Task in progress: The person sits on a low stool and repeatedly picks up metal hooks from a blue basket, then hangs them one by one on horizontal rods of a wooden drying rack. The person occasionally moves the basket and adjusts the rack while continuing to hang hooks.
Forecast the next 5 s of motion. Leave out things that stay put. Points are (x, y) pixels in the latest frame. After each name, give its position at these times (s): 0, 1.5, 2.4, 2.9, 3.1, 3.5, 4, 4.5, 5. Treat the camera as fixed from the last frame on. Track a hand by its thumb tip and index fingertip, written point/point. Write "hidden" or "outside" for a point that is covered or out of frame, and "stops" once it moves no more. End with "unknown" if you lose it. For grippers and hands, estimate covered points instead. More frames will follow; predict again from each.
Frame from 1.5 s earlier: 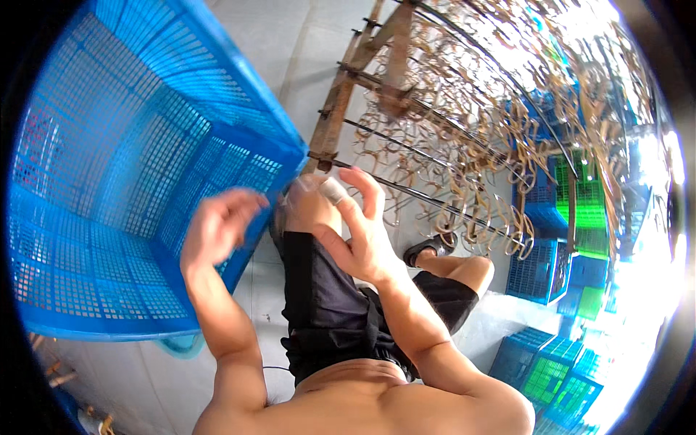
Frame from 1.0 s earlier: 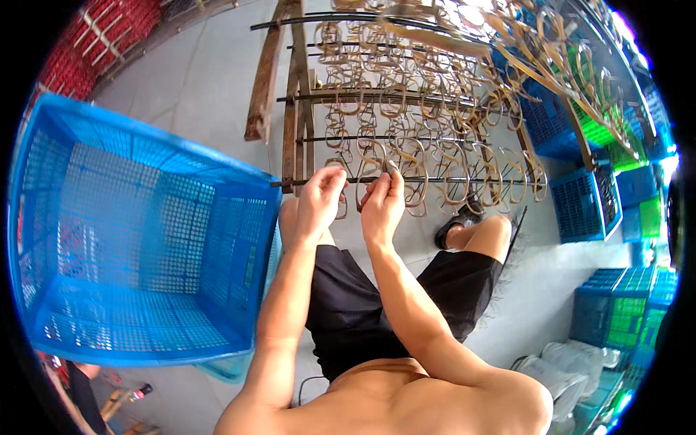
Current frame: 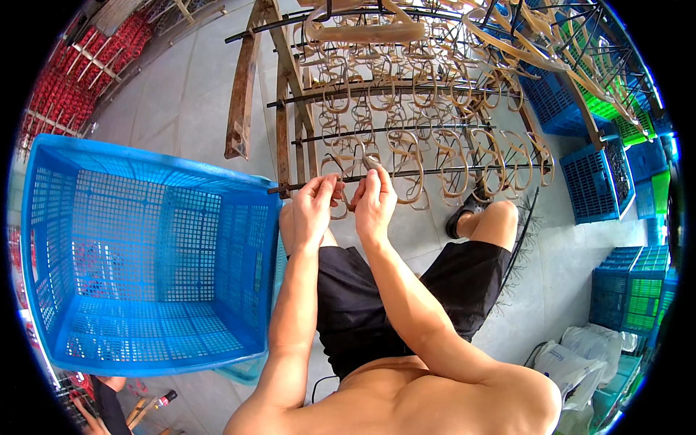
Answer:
large empty blue plastic crate: (150, 252) (150, 252) (150, 252) (162, 263) (154, 268) (129, 222) stops
black rod loaded with eyeglass frames: (415, 173) (415, 173) (465, 188) (421, 195) (413, 198) (441, 192) (457, 187) stops
translucent brown eyeglass frame: (346, 178) (353, 192) (353, 192) (353, 192) (353, 192) hidden hidden hidden hidden
left hand: (331, 176)/(339, 176) (323, 152)/(328, 163) (304, 188)/(308, 179) (289, 184)/(286, 174) (267, 184)/(257, 181) (262, 184)/(256, 189) (245, 183)/(238, 189) (224, 177)/(219, 181) (362, 160)/(349, 157)
right hand: (372, 171)/(364, 173) (368, 228)/(365, 222) (560, 197)/(559, 186) (519, 198)/(517, 193) (504, 194)/(501, 188) (489, 182)/(494, 180) (500, 202)/(505, 193) (472, 312)/(475, 319) (432, 326)/(430, 326)

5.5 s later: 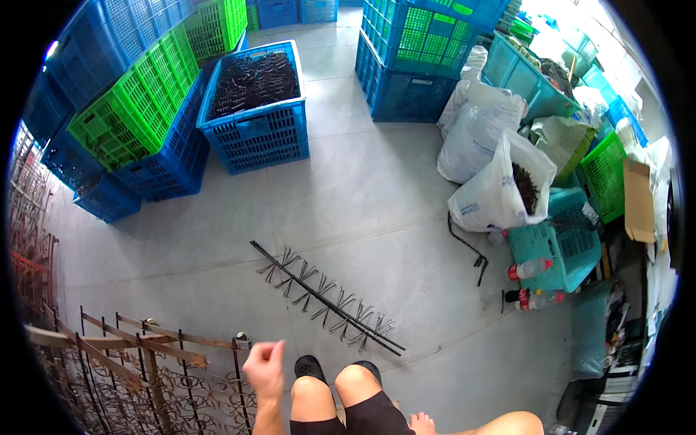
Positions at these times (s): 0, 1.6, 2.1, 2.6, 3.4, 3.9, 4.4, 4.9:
left hand: (279, 344)/(278, 350) (508, 361)/(504, 361) (550, 337)/(550, 335) outside unknown
right hand: (406, 425)/(409, 421) (275, 119)/(278, 116) (422, 350)/(422, 347) outside unknown

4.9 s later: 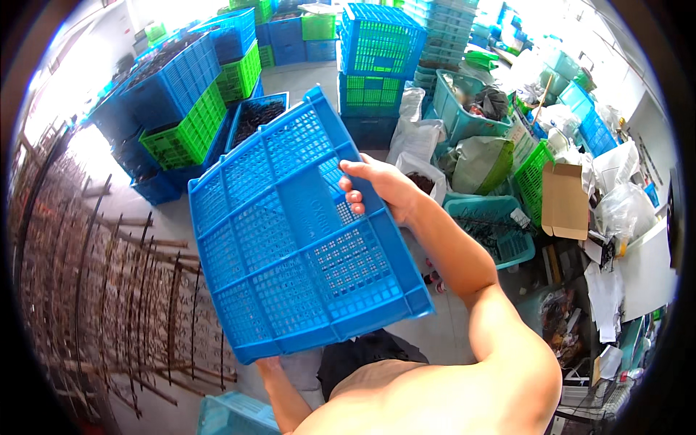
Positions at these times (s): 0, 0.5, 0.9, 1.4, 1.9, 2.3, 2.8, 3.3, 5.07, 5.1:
large empty blue plastic crate: (304, 234) (340, 148) (354, 114) (358, 122) (353, 131) (341, 131) (366, 148) (360, 160) hidden hidden
left hand: (244, 332)/(248, 315) (250, 189)/(257, 184) (288, 116)/(295, 120) (313, 116)/(319, 122) (310, 131)/(302, 132) (309, 124)/(298, 122) (321, 139)/(318, 145) (248, 134)/(248, 137) (264, 110)/(264, 112) (264, 107)/(264, 109)
right hand: (343, 171)/(347, 170) (394, 130)/(392, 129) (403, 124)/(401, 128) (405, 139)/(399, 144) (379, 138)/(376, 142) (357, 125)/(354, 128) (369, 135)/(370, 143) (366, 150)/(373, 158) (321, 97)/(321, 98) (323, 97)/(323, 98)

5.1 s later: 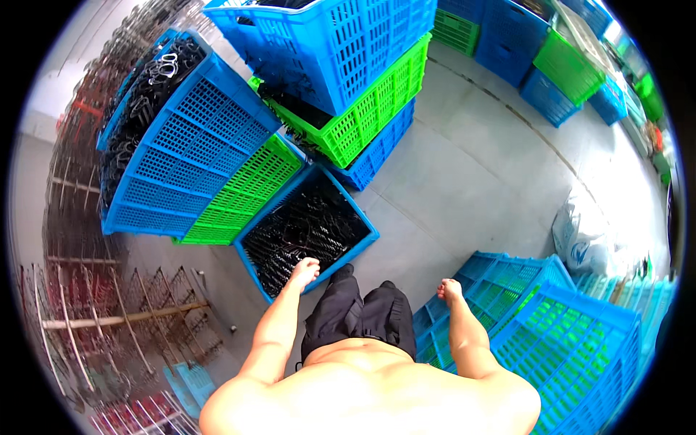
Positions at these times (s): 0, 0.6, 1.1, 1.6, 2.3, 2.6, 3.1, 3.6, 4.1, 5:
blue basket of brown eyeglass frames: hidden hidden (610, 90) (610, 90) (610, 90) (610, 90) (609, 89) (609, 86) (615, 81) (637, 119)
left hand: (316, 269)/(317, 265) (369, 252)/(369, 253) (503, 102)/(506, 101) (558, 117)/(556, 117) (607, 102)/(606, 104) (606, 96)/(608, 96) (590, 72)/(586, 69) (590, 70)/(589, 70) (609, 80)/(610, 82) (666, 167)/(668, 169)
right hand: (442, 279)/(442, 279) (477, 182)/(475, 184) (565, 192)/(561, 191) (607, 180)/(605, 180) (650, 151)/(649, 151) (644, 128)/(643, 130) (626, 112)/(627, 117) (628, 113)/(628, 115) (630, 91)/(631, 93) (603, 81)/(604, 81)

